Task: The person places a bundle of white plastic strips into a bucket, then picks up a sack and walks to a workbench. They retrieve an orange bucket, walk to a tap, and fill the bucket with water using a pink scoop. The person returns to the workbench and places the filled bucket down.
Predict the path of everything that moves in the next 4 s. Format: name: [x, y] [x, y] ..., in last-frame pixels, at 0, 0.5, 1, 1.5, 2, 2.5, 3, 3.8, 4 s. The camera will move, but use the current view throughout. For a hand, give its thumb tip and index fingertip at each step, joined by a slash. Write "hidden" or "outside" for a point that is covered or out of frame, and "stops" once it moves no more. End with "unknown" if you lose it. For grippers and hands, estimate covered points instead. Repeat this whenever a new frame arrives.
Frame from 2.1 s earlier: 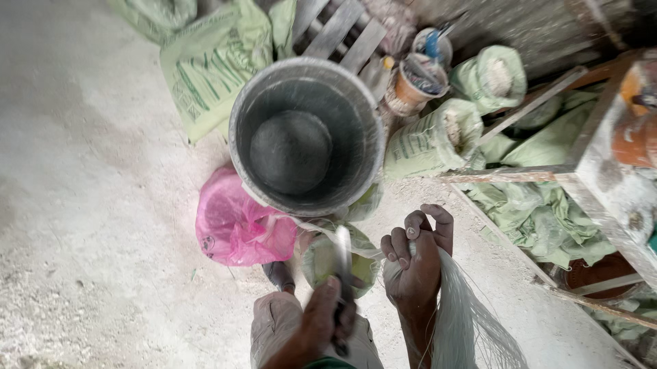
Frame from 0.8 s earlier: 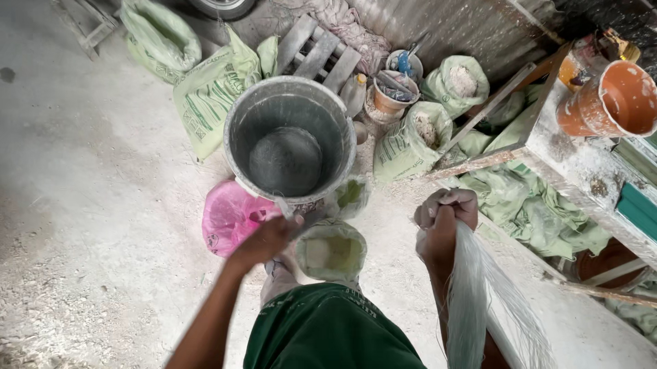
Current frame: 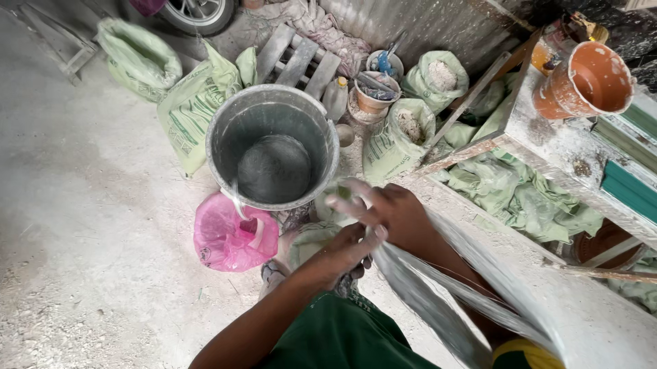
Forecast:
bundle of white plastic strips: [426, 297] [451, 293] [394, 243] [348, 199] [337, 193] [351, 194] [390, 210] [357, 236] [375, 217]
dark-handled knife: [347, 279] [357, 285] hidden hidden hidden hidden [296, 223] hidden hidden
left hand: [383, 231]/[381, 235] [392, 253]/[389, 247] [364, 218]/[374, 230] [328, 219]/[325, 201] [320, 206]/[321, 189] [346, 201]/[338, 189] [299, 229]/[303, 201] [289, 193]/[285, 179] [267, 181]/[258, 181]
right hand: [350, 209]/[335, 197] [353, 229]/[326, 216] [442, 120]/[482, 96] [350, 226]/[388, 177] [345, 208]/[340, 204] [337, 219]/[340, 199] [375, 209]/[381, 218] [341, 240]/[344, 233] [373, 223]/[376, 228]

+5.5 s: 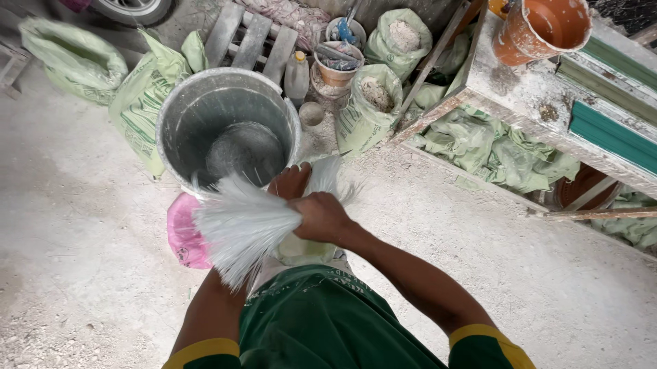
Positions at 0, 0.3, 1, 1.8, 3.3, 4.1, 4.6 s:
bundle of white plastic strips: [277, 215] [251, 223] [334, 145] [280, 197] [290, 193] [282, 125] [286, 129]
dark-handled knife: hidden hidden [285, 192] hidden hidden [203, 227] [199, 232]
left hand: [310, 182]/[307, 167] [292, 192]/[289, 177] [272, 190]/[291, 210] [301, 195]/[321, 170] [228, 164]/[217, 122] [219, 229]/[203, 235] [207, 233]/[195, 230]
right hand: [291, 226]/[288, 213] [284, 211]/[279, 192] [322, 154]/[320, 145] [322, 195]/[300, 146] [280, 205]/[278, 201] [280, 142]/[282, 142] [281, 135]/[287, 129]

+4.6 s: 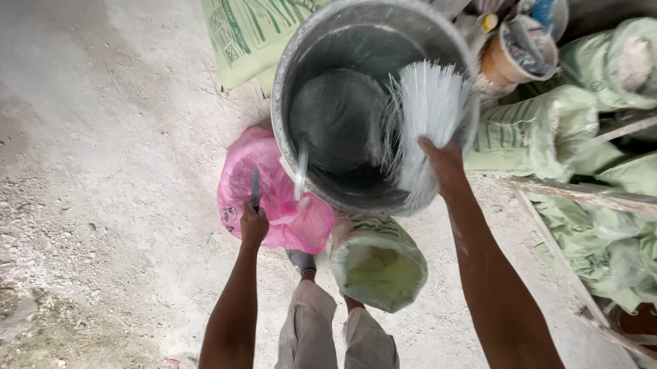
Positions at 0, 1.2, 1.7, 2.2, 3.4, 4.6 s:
bundle of white plastic strips: [426, 128] [429, 109] [403, 112] [419, 95] [416, 87] [334, 133]
left hand: [262, 199]/[249, 187] [276, 188]/[257, 176] [366, 149]/[358, 139] [375, 148]/[364, 138] [348, 156]/[337, 148] [353, 137]/[349, 138]
right hand: [418, 135]/[424, 126] [441, 111]/[438, 109] [410, 113]/[411, 110] [432, 107]/[429, 104] [430, 101]/[419, 92] [456, 191]/[442, 180]

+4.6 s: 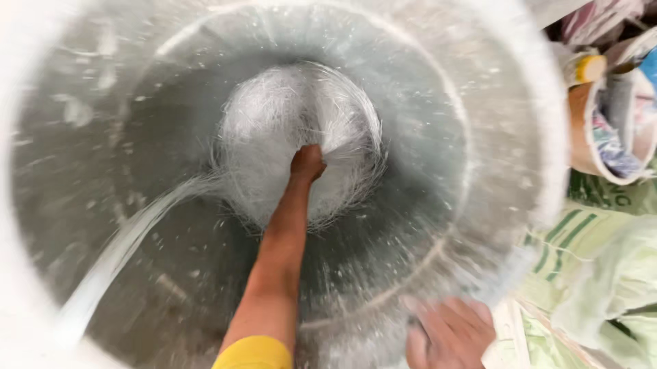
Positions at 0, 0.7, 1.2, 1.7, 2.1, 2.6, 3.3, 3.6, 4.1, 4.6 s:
bundle of white plastic strips: [303, 144] [318, 137] [316, 146] [299, 150] [318, 171] [332, 176] [324, 161] [342, 167] [346, 179] [353, 218]
left hand: [326, 156]/[321, 155] [320, 196]/[315, 181] [321, 225]/[315, 206] [307, 214]/[309, 203] [328, 240]/[324, 223] [349, 272]/[344, 258] [334, 242]/[328, 227] [340, 278]/[337, 248] [340, 253]/[343, 229] [368, 288]/[375, 254]
right hand: [426, 326]/[412, 301] [389, 227]/[392, 227] [387, 225]/[390, 228] [388, 229]/[388, 228] [386, 234]/[388, 230] [388, 235]/[390, 237] [390, 229]/[392, 228] [386, 224]/[387, 224] [379, 230]/[382, 220] [392, 220]/[395, 222]

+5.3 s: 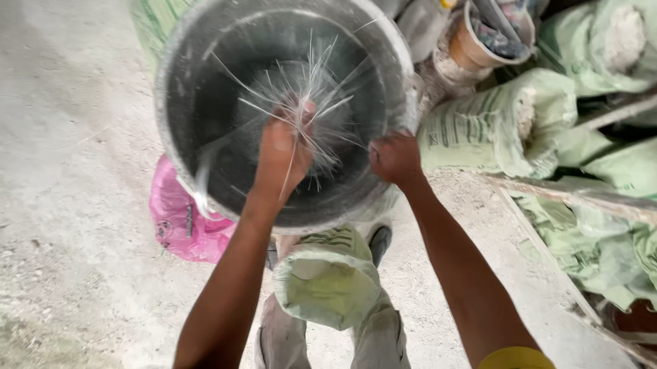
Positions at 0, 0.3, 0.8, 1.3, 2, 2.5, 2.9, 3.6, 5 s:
bundle of white plastic strips: [298, 113] [297, 129] stops
light green sack with plastic liner: [378, 208] [378, 208] [375, 186] [481, 288] outside outside outside outside outside
left hand: [310, 117]/[312, 107] [312, 123]/[271, 75] [317, 187]/[305, 173] [400, 291]/[384, 262] [250, 347]/[262, 313] [143, 352]/[171, 314] outside outside outside
right hand: [375, 151]/[378, 154] [410, 179]/[410, 175] [372, 197]/[373, 193] [473, 224]/[470, 220] [443, 322]/[390, 308] [492, 351]/[453, 293] [499, 321]/[464, 280] [481, 318]/[458, 279] [458, 309]/[447, 274]

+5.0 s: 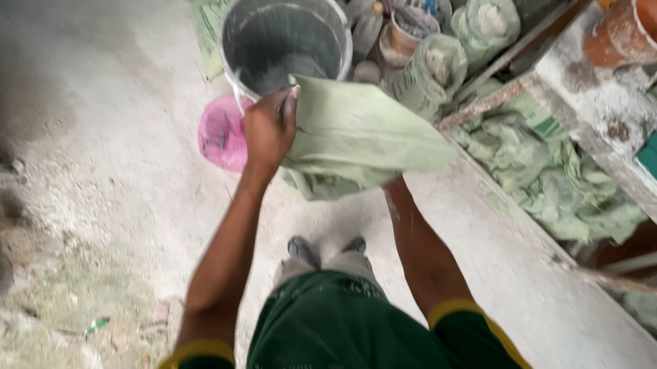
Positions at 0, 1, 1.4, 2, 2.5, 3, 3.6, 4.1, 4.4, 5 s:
light green sack with plastic liner: [354, 135] [343, 163] [431, 212] [572, 330] outside outside outside hidden hidden hidden
left hand: [294, 99]/[295, 97] [279, 139]/[274, 120] [411, 274]/[431, 218] [547, 319]/[545, 311] outside outside outside outside outside/[633, 365] outside
right hand: [383, 131]/[378, 121] [411, 171]/[410, 159] [458, 215]/[456, 205] outside outside outside outside outside outside outside

